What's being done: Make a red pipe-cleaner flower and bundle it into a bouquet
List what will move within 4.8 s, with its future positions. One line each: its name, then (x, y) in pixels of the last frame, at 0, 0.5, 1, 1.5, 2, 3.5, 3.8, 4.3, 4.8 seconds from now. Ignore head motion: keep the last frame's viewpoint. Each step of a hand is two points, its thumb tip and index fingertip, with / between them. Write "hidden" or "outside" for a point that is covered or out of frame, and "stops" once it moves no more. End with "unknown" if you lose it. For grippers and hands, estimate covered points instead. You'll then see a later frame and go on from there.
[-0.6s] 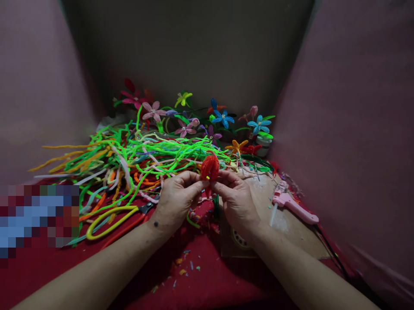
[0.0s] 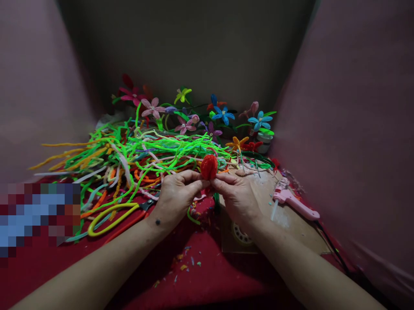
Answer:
red pipe-cleaner flower: (209, 169) (210, 173) (213, 169) (211, 170) (210, 177) (207, 175) (209, 173) (210, 173) (212, 174)
left hand: (215, 183)/(209, 184) (213, 189)/(212, 189) (209, 184)/(212, 191) (211, 185)/(208, 189) (211, 191)/(203, 188) (208, 184)/(203, 177) (209, 182)/(203, 166) (204, 177)/(203, 169) (204, 179)/(203, 174)
right hand: (212, 181)/(207, 177) (211, 188)/(211, 186) (214, 182)/(213, 180) (213, 184)/(215, 183) (211, 190)/(213, 190) (214, 182)/(220, 162) (219, 181)/(226, 154) (223, 182)/(224, 160) (224, 180)/(219, 177)

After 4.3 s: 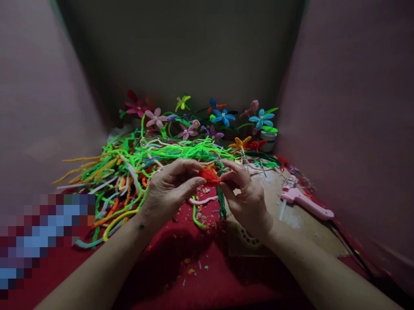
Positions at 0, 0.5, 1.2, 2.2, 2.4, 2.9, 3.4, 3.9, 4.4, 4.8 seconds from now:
left hand: (204, 180)/(202, 173) (204, 183)/(202, 178) (207, 188)/(208, 184) (206, 183)/(203, 180) (206, 181)/(202, 179) (207, 183)/(204, 182) (208, 181)/(204, 177) (204, 180)/(203, 182) (201, 176)/(198, 178) (199, 180)/(198, 182)
right hand: (225, 184)/(222, 163) (224, 182)/(219, 179) (227, 179)/(217, 170) (223, 180)/(212, 175) (222, 180)/(213, 174) (222, 182)/(214, 184) (222, 180)/(216, 181) (222, 181)/(214, 179) (222, 184)/(220, 180) (218, 188)/(217, 188)

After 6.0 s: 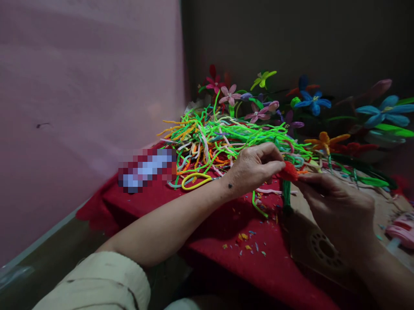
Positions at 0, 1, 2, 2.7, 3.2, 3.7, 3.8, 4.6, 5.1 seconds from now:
red pipe-cleaner flower: (289, 171) (288, 164) (307, 158) (288, 151) (279, 147) (280, 148) (280, 148) (283, 151) (283, 152)
left hand: (284, 165)/(283, 167) (277, 142)/(272, 141) (299, 169)/(293, 168) (295, 167)/(292, 169) (288, 162)/(285, 161) (288, 163)/(284, 165) (288, 163)/(284, 165) (294, 166)/(284, 172) (291, 167)/(284, 171)
right hand: (299, 180)/(299, 181) (298, 175)/(300, 178) (305, 176)/(307, 163) (304, 172)/(307, 165) (315, 170)/(318, 176) (320, 166)/(329, 171) (324, 165)/(334, 175) (322, 169)/(333, 174) (328, 165)/(338, 170)

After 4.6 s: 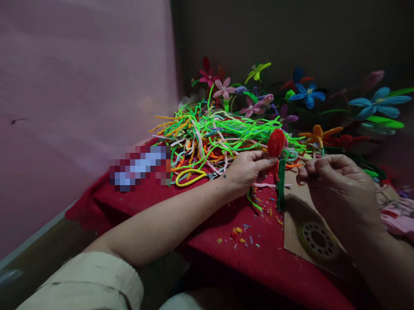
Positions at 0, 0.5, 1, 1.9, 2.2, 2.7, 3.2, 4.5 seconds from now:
red pipe-cleaner flower: (276, 145) (276, 145) (277, 146) (282, 145) (281, 143) (281, 145) (278, 143) (290, 157)
left hand: (286, 159)/(278, 165) (284, 160)/(278, 164) (282, 160)/(277, 166) (291, 161)/(279, 167) (284, 159)/(277, 166) (282, 160)/(278, 167) (281, 158)/(275, 166) (284, 169)/(283, 176)
right hand: (314, 162)/(325, 166) (320, 157)/(330, 162) (323, 157)/(326, 182) (298, 172)/(304, 174) (309, 169)/(311, 174) (298, 173)/(304, 176) (306, 172)/(310, 177) (311, 168)/(320, 148)

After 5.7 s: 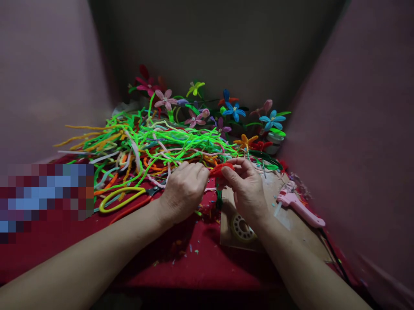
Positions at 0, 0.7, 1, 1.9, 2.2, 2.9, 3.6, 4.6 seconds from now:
left hand: (207, 177)/(204, 182) (214, 176)/(214, 179) (213, 179)/(212, 184) (211, 177)/(208, 187) (217, 175)/(211, 189) (217, 181)/(220, 187) (211, 174)/(210, 181) (211, 176)/(211, 182)
right hand: (224, 168)/(230, 164) (224, 170)/(229, 160) (223, 171)/(223, 163) (224, 169)/(221, 160) (227, 168)/(222, 163) (225, 170)/(222, 163) (232, 166)/(226, 156) (238, 159)/(227, 155)

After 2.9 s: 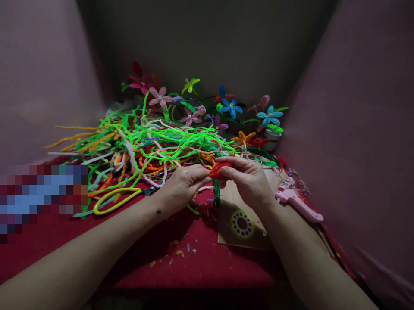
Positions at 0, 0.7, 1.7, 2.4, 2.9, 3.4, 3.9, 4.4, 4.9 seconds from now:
red pipe-cleaner flower: (219, 171) (216, 163) (218, 167) (218, 171) (216, 163) (220, 161) (221, 162) (236, 139) (238, 150)
left hand: (213, 179)/(217, 185) (207, 172)/(206, 179) (207, 174)/(207, 180) (210, 177)/(204, 190) (214, 175)/(206, 189) (213, 174)/(212, 188) (215, 177)/(214, 183) (185, 164)/(192, 161) (203, 180)/(202, 180)
right hand: (221, 168)/(218, 161) (228, 163)/(222, 153) (234, 156)/(223, 152) (227, 162)/(226, 167) (212, 174)/(209, 173) (214, 174)/(213, 173) (212, 176)/(214, 180) (229, 150)/(235, 154) (232, 158)/(238, 163)

